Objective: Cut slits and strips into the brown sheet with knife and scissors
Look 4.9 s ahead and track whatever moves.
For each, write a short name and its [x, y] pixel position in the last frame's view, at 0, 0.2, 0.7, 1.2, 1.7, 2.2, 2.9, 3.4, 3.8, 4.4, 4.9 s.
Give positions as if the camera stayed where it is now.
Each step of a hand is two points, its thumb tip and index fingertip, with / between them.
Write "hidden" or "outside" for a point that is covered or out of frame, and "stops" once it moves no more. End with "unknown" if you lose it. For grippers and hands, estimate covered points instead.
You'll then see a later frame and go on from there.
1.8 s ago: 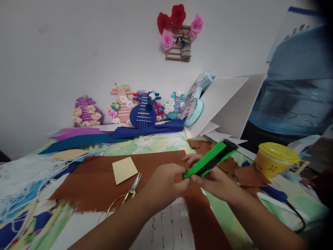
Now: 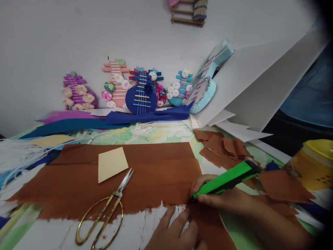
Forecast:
green utility knife: [225, 180] [226, 183] [229, 185] [230, 184] [231, 188] [233, 183] [231, 181] [235, 184] [233, 182] stops
left hand: [199, 235]/[197, 231] [198, 237]/[200, 235] [196, 234]/[203, 231] [194, 234]/[202, 231] [196, 233]/[206, 230] [196, 234]/[205, 230] [203, 235]/[204, 230] [202, 232]/[207, 228] [196, 234]/[200, 218] [196, 233]/[202, 222] [189, 226]/[195, 213]
right hand: [199, 200]/[193, 193] [199, 201]/[193, 194] [198, 204]/[193, 198] [200, 204]/[195, 197] [201, 209]/[194, 199] [204, 205]/[196, 195] [205, 203]/[198, 193] [206, 204]/[200, 196] [208, 203]/[202, 194] [210, 206]/[203, 195] [212, 203]/[204, 193]

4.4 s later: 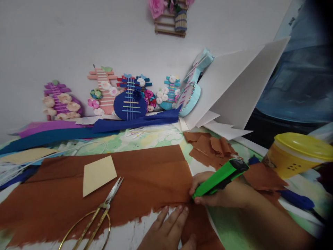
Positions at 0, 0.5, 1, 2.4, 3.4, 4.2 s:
green utility knife: [219, 178] [218, 176] [218, 180] [219, 175] [237, 180] [174, 189]
left hand: [187, 236]/[192, 223] [181, 230]/[186, 216] [186, 238]/[188, 223] [182, 232]/[185, 221] outside/[200, 237] outside
right hand: [198, 205]/[192, 196] [199, 203]/[193, 193] [200, 205]/[194, 197] [199, 201]/[195, 193] [200, 183]/[192, 167] [162, 185]/[162, 167]

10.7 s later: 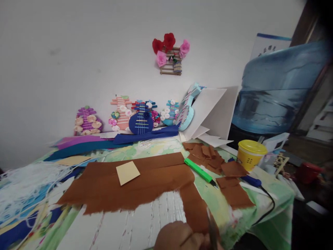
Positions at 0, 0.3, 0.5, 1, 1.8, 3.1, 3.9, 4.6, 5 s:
gold-handled scissors: [213, 231] [226, 201] [220, 197] [219, 185] [225, 194] [221, 226] [219, 191] [213, 182] [210, 178]
large brown sheet: [139, 183] [139, 183] [139, 183] [137, 183] [137, 182] [127, 186] [132, 181] stops
right hand: [197, 229]/[190, 220] [216, 200]/[221, 200] [217, 200]/[219, 194] [219, 187]/[221, 182] [223, 200]/[224, 195] [211, 232]/[221, 225] [216, 200]/[219, 191] [208, 187]/[214, 182] [205, 183]/[210, 179]

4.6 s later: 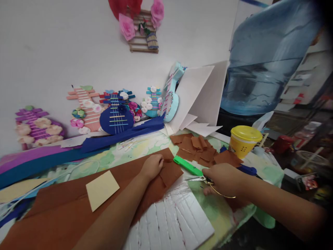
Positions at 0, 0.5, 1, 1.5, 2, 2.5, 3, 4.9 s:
gold-handled scissors: [209, 182] [206, 179] [203, 177] [206, 177] [206, 179] [205, 177] [203, 175] [220, 202]
large brown sheet: [110, 200] [110, 202] [110, 202] [111, 201] [111, 201] [112, 199] [111, 199] [100, 214]
right hand: [204, 192]/[209, 181] [200, 189]/[205, 179] [201, 189]/[203, 176] [202, 185]/[208, 180] [202, 188]/[206, 182] [205, 190]/[203, 175] [203, 187]/[205, 177] [218, 227]/[217, 198]

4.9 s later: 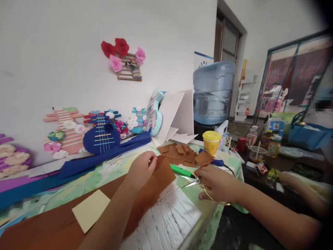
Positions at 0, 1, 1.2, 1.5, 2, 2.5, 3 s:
gold-handled scissors: [200, 184] [184, 179] [183, 177] [180, 179] [182, 180] [179, 181] [178, 184]
large brown sheet: [107, 212] [111, 206] [111, 207] [109, 210] stops
left hand: [155, 158]/[156, 161] [149, 160]/[149, 164] [148, 161]/[148, 165] stops
right hand: [201, 201]/[199, 183] [184, 190]/[180, 175] [184, 189]/[180, 174] [184, 191]/[178, 180] [184, 191]/[183, 180] [185, 194]/[180, 183] [183, 197]/[179, 185]

